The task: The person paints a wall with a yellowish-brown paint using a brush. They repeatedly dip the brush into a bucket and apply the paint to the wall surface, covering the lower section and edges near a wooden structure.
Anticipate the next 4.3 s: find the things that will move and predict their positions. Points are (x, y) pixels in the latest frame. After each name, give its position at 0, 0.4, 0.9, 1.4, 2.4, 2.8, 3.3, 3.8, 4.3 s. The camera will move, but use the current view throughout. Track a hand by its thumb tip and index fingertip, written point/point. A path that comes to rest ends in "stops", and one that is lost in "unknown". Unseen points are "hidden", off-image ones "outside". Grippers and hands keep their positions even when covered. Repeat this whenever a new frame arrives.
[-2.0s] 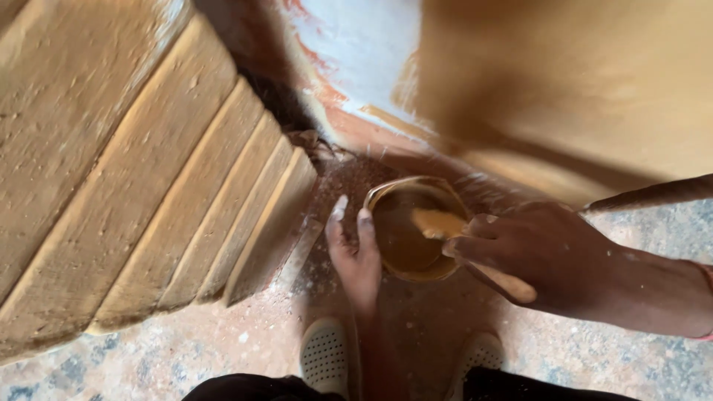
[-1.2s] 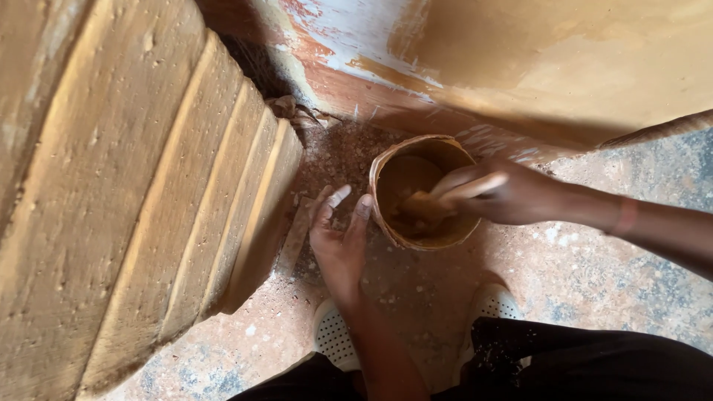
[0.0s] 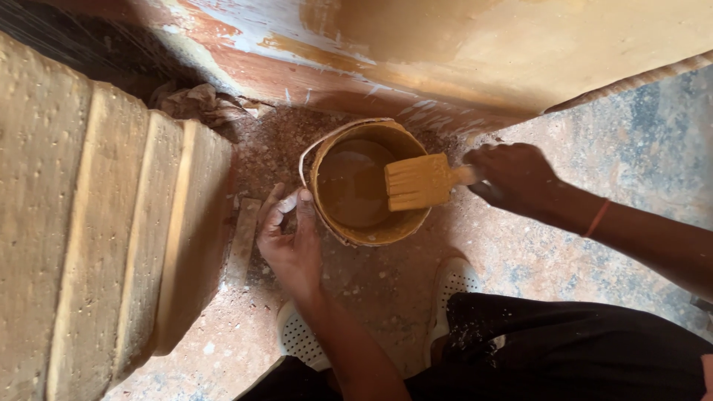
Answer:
wooden-handled paintbrush: (443, 178) (443, 179) (477, 164) (508, 161) (492, 170) (474, 161) (487, 165) (481, 144) (500, 137)
right hand: (467, 181)/(473, 166) (454, 187)/(452, 166) (487, 175)/(495, 156) (514, 164)/(524, 144) (498, 174)/(505, 177) (490, 160)/(495, 178) (497, 168)/(505, 175) (507, 153)/(506, 141) (514, 142)/(518, 128)

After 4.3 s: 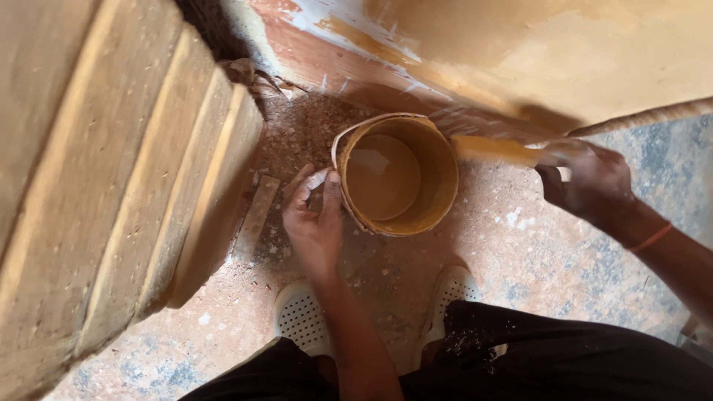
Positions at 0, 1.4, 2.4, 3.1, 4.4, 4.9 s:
wooden-handled paintbrush: (524, 155) (258, 19) (430, 94) (457, 115) (274, 80) (343, 94)
left hand: (331, 179)/(329, 176) (299, 176)/(279, 151) (306, 173)/(288, 151) (305, 176)/(285, 157) (292, 180)/(274, 161) (296, 178)/(280, 160)
right hand: (537, 161)/(542, 149) (279, 36)/(259, 20) (459, 126)/(441, 96) (499, 139)/(470, 118) (311, 125)/(274, 87) (350, 142)/(338, 94)

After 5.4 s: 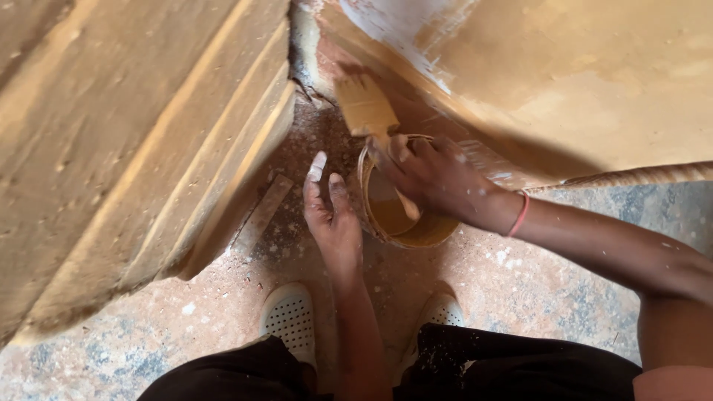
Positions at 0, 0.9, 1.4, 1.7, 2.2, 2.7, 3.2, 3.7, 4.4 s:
wooden-handled paintbrush: (375, 129) (484, 197) (422, 134) (465, 161) (524, 218) (508, 201) (507, 230) (557, 243) (419, 205)
left hand: (335, 177)/(321, 159) (341, 179)/(325, 159) (340, 183)/(325, 163) (340, 182)/(325, 163) (334, 183)/(317, 165) (333, 185)/(319, 172) (334, 185)/(322, 170) (333, 187)/(321, 174) (377, 178)/(346, 160)
right hand: (415, 166)/(378, 135) (498, 209)/(494, 182) (460, 165)/(413, 133) (501, 194)/(457, 156) (515, 242)/(517, 231) (505, 231)/(507, 208) (506, 251)/(507, 233) (529, 254)/(541, 258) (446, 225)/(432, 218)

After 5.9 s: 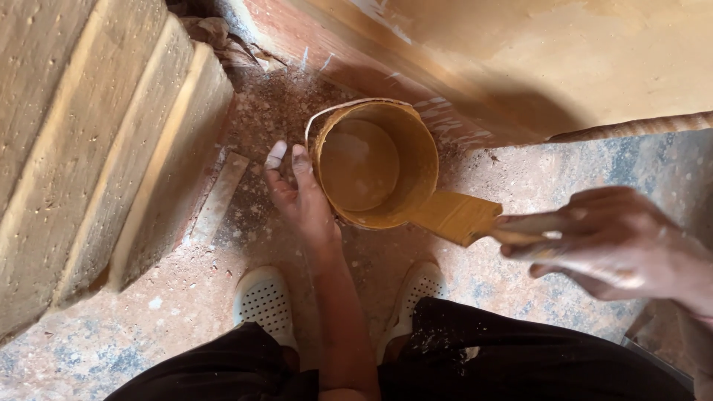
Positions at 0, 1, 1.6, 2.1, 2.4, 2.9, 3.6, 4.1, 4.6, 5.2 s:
wooden-handled paintbrush: (490, 223) (464, 184) (482, 189) (507, 191) (522, 185) (479, 186) (512, 199) (483, 177) (472, 189) (489, 202)
left hand: (296, 151)/(287, 144) (295, 150)/(284, 142) (290, 152)/(279, 143) (283, 154)/(271, 143) (288, 152)/(274, 142) (315, 148)/(294, 136) (309, 146)/(288, 135) stops
right hand: (535, 247)/(515, 249) (467, 197)/(471, 179) (483, 203)/(488, 184) (511, 207)/(520, 178) (525, 201)/(537, 173) (480, 198)/(488, 186) (512, 206)/(522, 189) (505, 164)/(501, 178) (477, 204)/(483, 186) (487, 213)/(504, 205)

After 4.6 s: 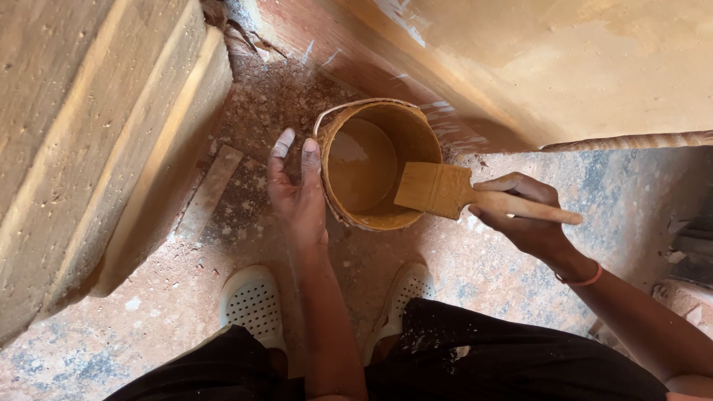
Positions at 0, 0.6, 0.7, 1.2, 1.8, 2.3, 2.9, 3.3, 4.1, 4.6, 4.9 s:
wooden-handled paintbrush: (468, 194) (485, 207) (489, 210) (512, 217) (510, 205) (382, 84) outside outside (377, 63) (419, 76) (439, 93)
left hand: (310, 143)/(291, 131) (304, 145)/(288, 132) (304, 146)/(287, 132) (304, 145)/(287, 131) (309, 144)/(291, 130) (300, 143)/(285, 127) (296, 146)/(283, 129) (294, 146)/(281, 129) (304, 145)/(291, 129) (307, 144)/(293, 128) (311, 145)/(296, 129)
right hand: (472, 208)/(478, 191) (481, 218)/(498, 210) (484, 221)/(502, 215) (504, 224)/(518, 223) (506, 213)/(519, 206) (391, 103)/(397, 87) (287, 23)/(296, 21) (270, 32)/(273, 21) (363, 91)/(367, 88) (418, 118)/(410, 102) (441, 129)/(430, 115)

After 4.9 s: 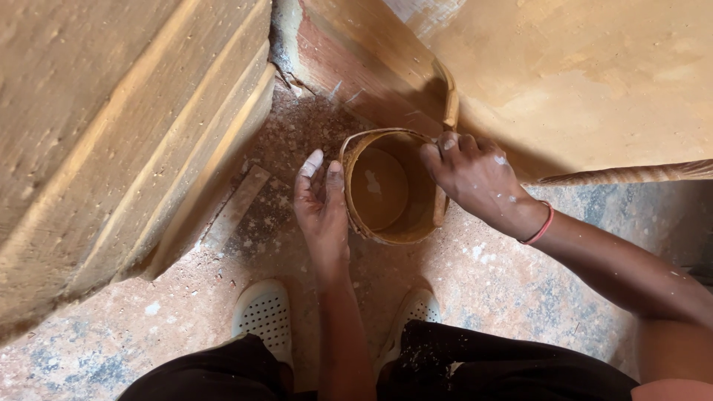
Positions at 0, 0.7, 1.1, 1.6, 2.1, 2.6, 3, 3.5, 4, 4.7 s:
wooden-handled paintbrush: (449, 127) (425, 121) (463, 153) (406, 112) (405, 127) (403, 116) (399, 105) (416, 85) (396, 100) (395, 90)
left hand: (334, 165)/(321, 151) (332, 166)/(320, 152) (334, 165)/(320, 152) (330, 168)/(316, 153) (329, 169)/(319, 158) (327, 170)/(316, 158) (320, 169)/(309, 158) (321, 171)/(312, 159) stops
right hand: (450, 158)/(441, 145) (434, 152)/(416, 137) (467, 175)/(441, 155) (418, 136)/(403, 119) (419, 150)/(404, 131) (409, 124)/(402, 114) (407, 117)/(395, 106) (403, 110)/(402, 99) (410, 127)/(389, 102) (402, 119)/(384, 97)

